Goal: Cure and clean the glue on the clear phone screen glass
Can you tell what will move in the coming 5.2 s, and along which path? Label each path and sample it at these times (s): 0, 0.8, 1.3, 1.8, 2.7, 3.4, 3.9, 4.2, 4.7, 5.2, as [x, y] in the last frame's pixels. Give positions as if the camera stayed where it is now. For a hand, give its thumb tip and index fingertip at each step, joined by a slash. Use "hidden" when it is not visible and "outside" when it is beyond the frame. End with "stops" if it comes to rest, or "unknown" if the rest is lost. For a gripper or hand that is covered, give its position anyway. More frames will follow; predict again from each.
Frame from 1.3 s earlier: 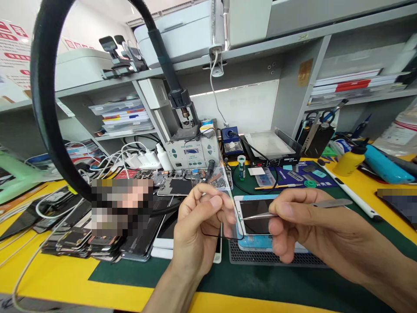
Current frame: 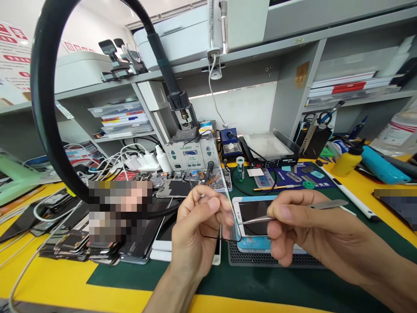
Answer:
right hand: [274, 208]/[274, 222] [275, 208]/[276, 222] [273, 209]/[271, 225] [268, 215]/[265, 228] [270, 211]/[265, 224] [275, 215]/[273, 225] [274, 213]/[272, 223] [273, 214]/[270, 225] [273, 212]/[269, 220] [276, 212]/[271, 218]

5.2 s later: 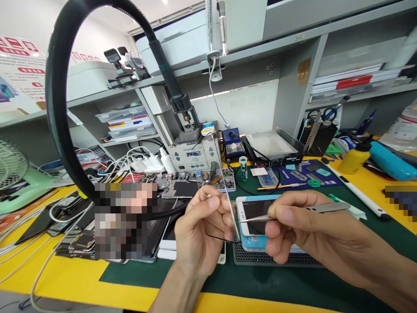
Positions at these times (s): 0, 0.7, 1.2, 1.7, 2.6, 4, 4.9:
silver metal tweezers: [296, 213] [295, 213] [295, 213] [294, 212] [295, 212] [306, 211] [308, 212]
left hand: [219, 199]/[217, 200] [220, 199]/[216, 203] [219, 200]/[216, 201] [219, 198]/[216, 200] [220, 199]/[217, 199] [227, 199]/[223, 200] [228, 199]/[223, 199]

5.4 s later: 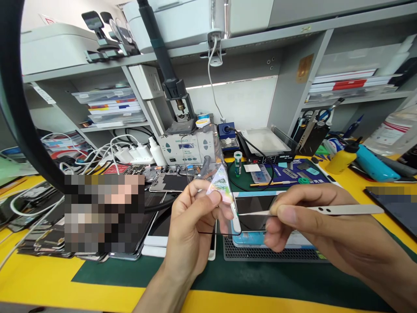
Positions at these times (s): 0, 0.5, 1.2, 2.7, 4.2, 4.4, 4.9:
clear phone screen glass with black border: [212, 177] [213, 177] [213, 177] [234, 195] [254, 174] [267, 166] [258, 173]
silver metal tweezers: [311, 211] [310, 210] [311, 211] [348, 187] [336, 186] [329, 187] [302, 193]
left hand: [222, 193]/[219, 195] [223, 194]/[219, 196] [222, 193]/[218, 196] [241, 208]/[232, 208] [252, 209]/[253, 210] [238, 205]/[241, 205] [221, 202]/[229, 201]
right hand: [276, 211]/[277, 219] [276, 211]/[275, 218] [276, 211]/[276, 221] [304, 173]/[284, 172] [309, 176]/[292, 182] [301, 172]/[287, 176] [280, 180]/[270, 183]

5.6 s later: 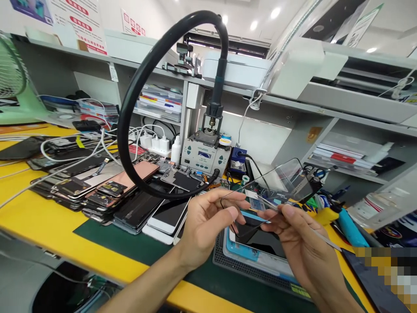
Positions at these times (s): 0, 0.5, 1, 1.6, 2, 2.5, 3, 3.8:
clear phone screen glass with black border: [269, 193] [256, 175] [249, 191] [257, 218] [258, 224] [268, 242] [283, 290] [267, 282]
silver metal tweezers: [296, 222] [287, 220] [335, 217] [319, 217] [320, 222] [334, 221] [313, 225] [294, 224]
left hand: [240, 207]/[245, 198] [221, 184]/[225, 178] [218, 176]/[218, 177] [231, 193]/[237, 195] [235, 198]/[239, 199] [246, 199]/[243, 201] [256, 226]/[256, 235] [257, 247]/[264, 255]
right hand: [283, 206]/[274, 206] [271, 206]/[263, 208] [311, 198]/[302, 193] [302, 207]/[288, 197] [294, 214]/[284, 202] [317, 205]/[302, 202] [305, 221]/[297, 216] [287, 223]/[281, 224]

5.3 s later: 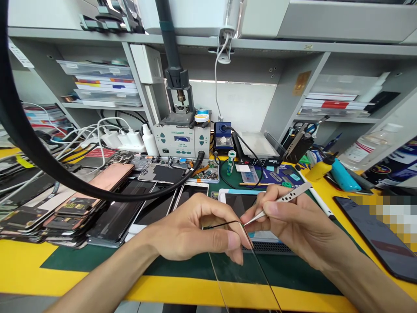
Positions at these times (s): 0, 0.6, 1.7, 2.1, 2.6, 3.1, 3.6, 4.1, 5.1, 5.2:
silver metal tweezers: [278, 203] [275, 204] [276, 204] [277, 203] [292, 203] [293, 196] [293, 193] [283, 201] stops
left hand: [244, 243]/[252, 254] [244, 244]/[251, 257] [245, 245]/[250, 257] [243, 247]/[249, 256] [242, 242]/[248, 253] [242, 240]/[247, 245] [242, 235]/[247, 243] [249, 244]/[250, 251] [248, 241]/[254, 251] [247, 240]/[252, 249]
right hand: [266, 204]/[271, 210] [262, 202]/[267, 210] [261, 205]/[269, 212] [264, 203]/[264, 207] [286, 192]/[259, 205] [282, 187]/[264, 194] [282, 192]/[268, 196] [266, 195]/[276, 219] stops

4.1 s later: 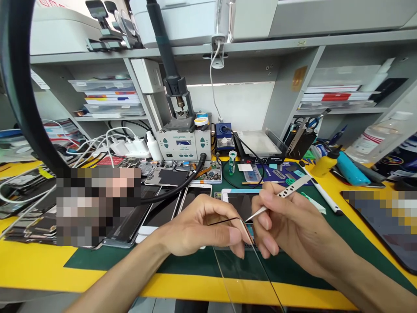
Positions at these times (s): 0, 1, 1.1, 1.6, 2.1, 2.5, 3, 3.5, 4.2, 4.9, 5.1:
clear phone screen glass with black border: [246, 275] [245, 271] [246, 271] [246, 270] [243, 266] [241, 269] [233, 266] stops
silver metal tweezers: [278, 197] [278, 198] [278, 198] [279, 197] [308, 162] [260, 148] [250, 150] stops
left hand: [247, 239]/[250, 247] [246, 237]/[253, 246] [245, 236]/[252, 245] [246, 237]/[253, 248] [237, 224]/[242, 233] [232, 215]/[238, 223] [233, 222]/[238, 230] stops
right hand: [262, 192]/[273, 215] [260, 192]/[273, 216] [259, 192]/[273, 216] [264, 190]/[272, 216] [274, 156]/[271, 164] [240, 147]/[243, 148] [234, 151]/[237, 148] stops

